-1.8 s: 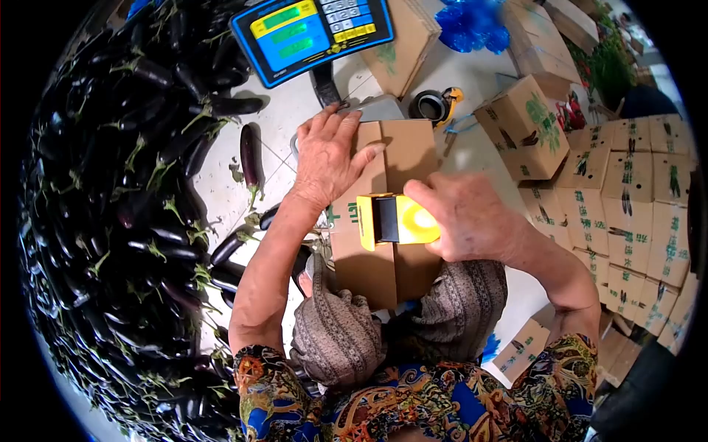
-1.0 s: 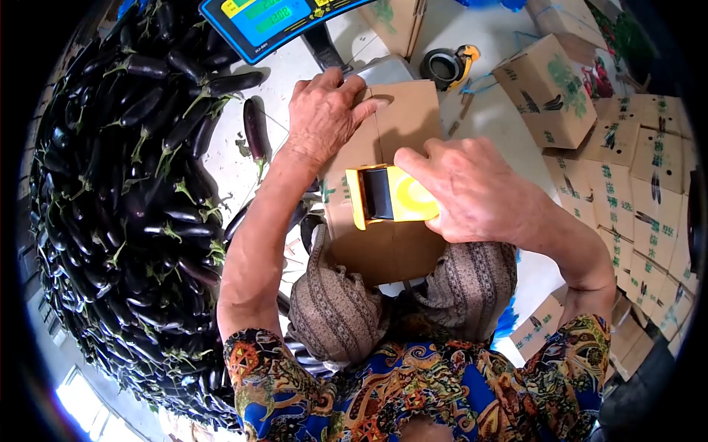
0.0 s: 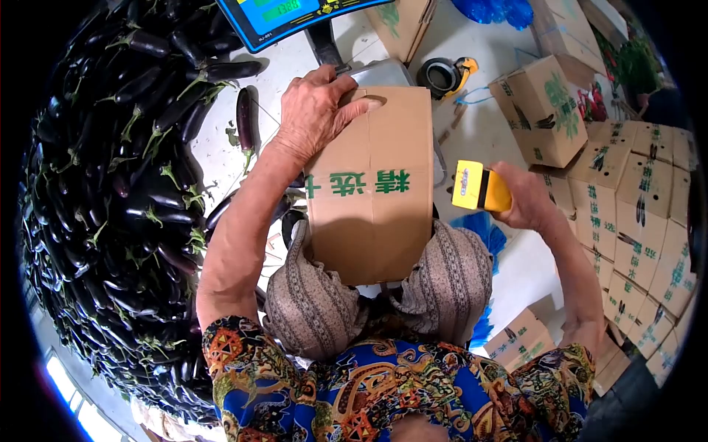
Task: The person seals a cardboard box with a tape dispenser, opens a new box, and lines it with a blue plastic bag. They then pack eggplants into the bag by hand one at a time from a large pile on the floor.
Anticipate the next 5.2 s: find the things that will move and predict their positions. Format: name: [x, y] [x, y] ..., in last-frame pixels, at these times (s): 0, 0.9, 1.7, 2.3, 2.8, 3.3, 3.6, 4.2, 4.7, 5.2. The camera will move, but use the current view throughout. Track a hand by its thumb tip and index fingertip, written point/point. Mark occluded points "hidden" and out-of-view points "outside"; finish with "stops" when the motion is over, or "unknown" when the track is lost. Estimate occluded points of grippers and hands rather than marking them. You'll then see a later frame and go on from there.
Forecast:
cardboard box with green-printed tape: [371, 186] [370, 182] [380, 169] [357, 163] [335, 167] [337, 161] [339, 161] [367, 171] [355, 167] [342, 161]
yellow tape dispenser: [481, 188] [455, 180] [441, 180] [370, 163] [281, 160] [443, 180] [452, 177] [461, 182] [332, 153] [425, 172]
left hand: [373, 103]/[351, 86] [315, 93]/[309, 76] [286, 119]/[304, 114] [329, 143]/[310, 103] [284, 114]/[281, 93] [278, 111]/[274, 101] [275, 111]/[275, 102] [306, 130]/[337, 136] [302, 105]/[307, 94] [291, 106]/[288, 103]
right hand: [491, 203]/[491, 171] [463, 194]/[461, 167] [459, 210]/[468, 167] [408, 198]/[412, 155] [327, 178]/[325, 140] [468, 209]/[473, 168] [466, 198]/[472, 167] [466, 199]/[474, 168] [386, 177]/[381, 136] [454, 200]/[455, 160]

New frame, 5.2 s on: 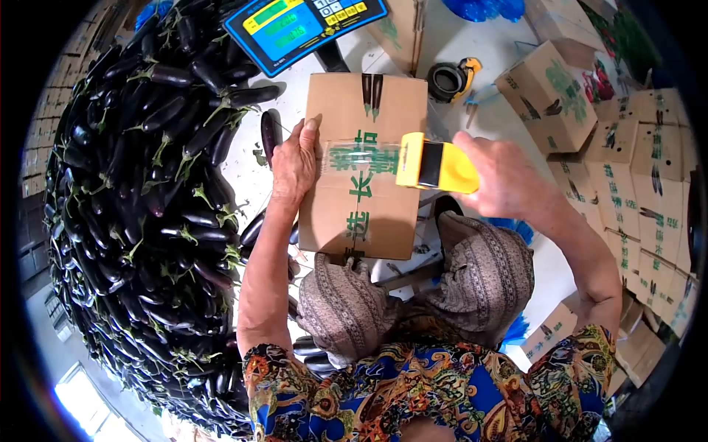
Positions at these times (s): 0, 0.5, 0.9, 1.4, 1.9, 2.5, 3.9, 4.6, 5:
cardboard box with green-printed tape: [363, 166] [347, 170] [345, 171] [337, 172] [373, 164] [437, 182] [419, 181] [387, 154] [393, 165]
yellow tape dispenser: [436, 165] [492, 186] [490, 190] [439, 170] [507, 178] [495, 133] [482, 139] [475, 151] [504, 177]
left hand: [310, 121]/[308, 119] [310, 122]/[308, 129] [308, 122]/[305, 132] [298, 121]/[297, 135] [343, 118]/[324, 102] [430, 191]/[439, 162] [287, 176]/[300, 169] [277, 159]/[287, 155] [295, 137]/[302, 131]
right hand: [466, 188]/[461, 150] [495, 201]/[501, 174] [501, 204]/[505, 182] [427, 176]/[420, 169] [505, 174]/[504, 166] [493, 121]/[482, 112] [487, 121]/[472, 123] [488, 144]/[465, 124] [520, 176]/[493, 144]

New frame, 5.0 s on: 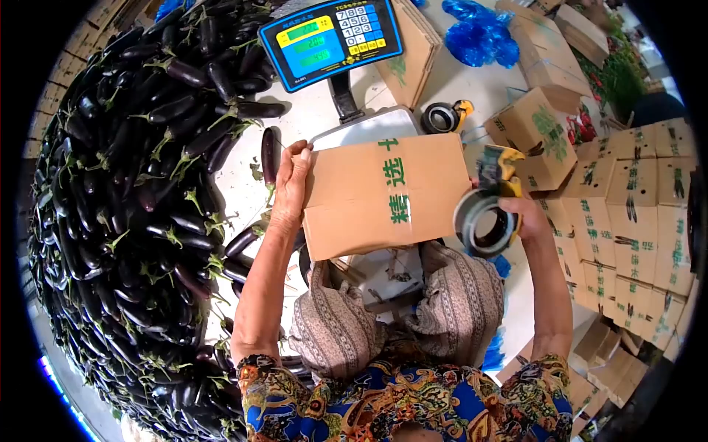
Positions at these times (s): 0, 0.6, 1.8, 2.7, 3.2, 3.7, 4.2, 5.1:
yellow tape dispenser: [490, 206] [460, 187] [397, 190] [397, 191] [405, 189] [378, 195] [498, 201] [461, 217]
left hand: [307, 152]/[311, 148] [353, 151]/[383, 159] [236, 189]/[243, 200] [316, 186]/[314, 189] [297, 170]/[306, 170] [320, 154]/[304, 139] [319, 153]/[303, 141] [307, 148]/[299, 152]
right hand: [505, 203]/[482, 177] [451, 223]/[461, 168] [397, 215]/[397, 179] [379, 211]/[375, 180] [386, 212]/[383, 179] [398, 214]/[390, 174] [513, 217]/[517, 187] [471, 226]/[479, 201]

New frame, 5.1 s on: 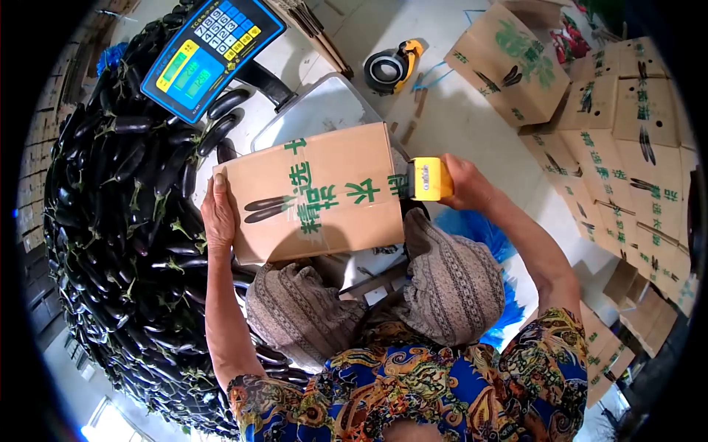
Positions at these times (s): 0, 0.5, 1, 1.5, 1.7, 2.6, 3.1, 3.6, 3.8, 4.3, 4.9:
cardboard box with green-printed tape: [312, 193] [313, 197] [315, 196] [315, 203] [313, 198] [312, 197] [321, 197] [336, 183] [370, 173] [514, 69] [547, 48]
yellow tape dispenser: [427, 179] [462, 182] [444, 157] [468, 193] [467, 191] [474, 186] stops
left hand: [216, 175]/[223, 173] [220, 176]/[231, 178] [222, 182]/[237, 179] [286, 181]/[259, 142] [334, 174]/[312, 128] [205, 189]/[221, 154] [235, 221]/[257, 207] [242, 219]/[268, 208] [275, 160]/[302, 156] [441, 6]/[455, 24] outside
right hand: [432, 193]/[435, 163] [476, 195]/[477, 176] [411, 167]/[407, 161] [457, 198]/[472, 179] [447, 170]/[465, 153] [406, 123]/[380, 114] [388, 136]/[378, 131] [399, 178]/[405, 174] [419, 166]/[416, 166] [567, 109]/[545, 108] [602, 115]/[573, 103]

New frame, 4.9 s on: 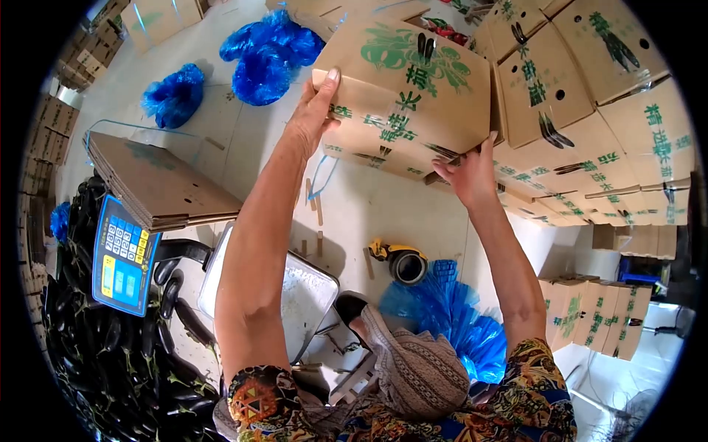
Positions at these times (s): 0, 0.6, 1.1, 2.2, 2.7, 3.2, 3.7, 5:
folding cardboard box, untaped: [164, 180] [164, 180] [140, 177] [264, 221] [327, 244] [263, 337] [246, 370] [245, 363]
left hand: [336, 71]/[317, 82] [211, 240]/[193, 211] [157, 239]/[140, 223] [154, 270]/[142, 257] [180, 337]/[176, 320] [123, 385]/[123, 333] [122, 393]/[114, 348] outside/[172, 419]
right hand: [491, 131]/[458, 132] [370, 201]/[364, 204] [143, 207]/[161, 194] [312, 270]/[323, 242] [445, 322]/[458, 290] [364, 413]/[376, 379] outside/[263, 410] [246, 368]/[205, 372]

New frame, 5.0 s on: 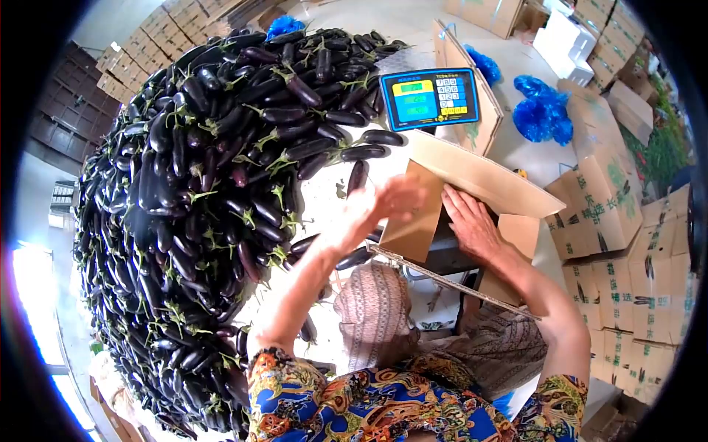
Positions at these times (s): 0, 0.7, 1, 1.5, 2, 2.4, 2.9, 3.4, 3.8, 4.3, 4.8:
yellow tape dispenser: [530, 282] [530, 282] [530, 282] [530, 282] [530, 282] [530, 282] [527, 285] [525, 288] [524, 290] [539, 271] [582, 233]
folding cardboard box, untaped: [465, 221] [463, 223] [463, 241] [464, 239] [465, 240] [473, 232] [463, 227] [475, 236] [462, 236] [461, 236] [466, 233]
left hand: [378, 193]/[413, 175] [411, 179]/[405, 164] [393, 184]/[397, 178] [394, 203]/[393, 197] [432, 167]/[431, 160] [420, 168]/[415, 163] [411, 156]/[422, 164] [418, 168]/[419, 167] [418, 162]/[417, 166] [414, 163]/[416, 166] [414, 166]/[417, 167]
right hand: [459, 224]/[446, 194] [494, 206]/[512, 173] [461, 267]/[478, 213] [460, 267]/[471, 214] [462, 267]/[469, 215] [536, 193]/[533, 181] [522, 199]/[525, 194] [531, 207]/[529, 200] [530, 288]/[536, 276] [541, 277]/[552, 276] [585, 252]/[586, 222]

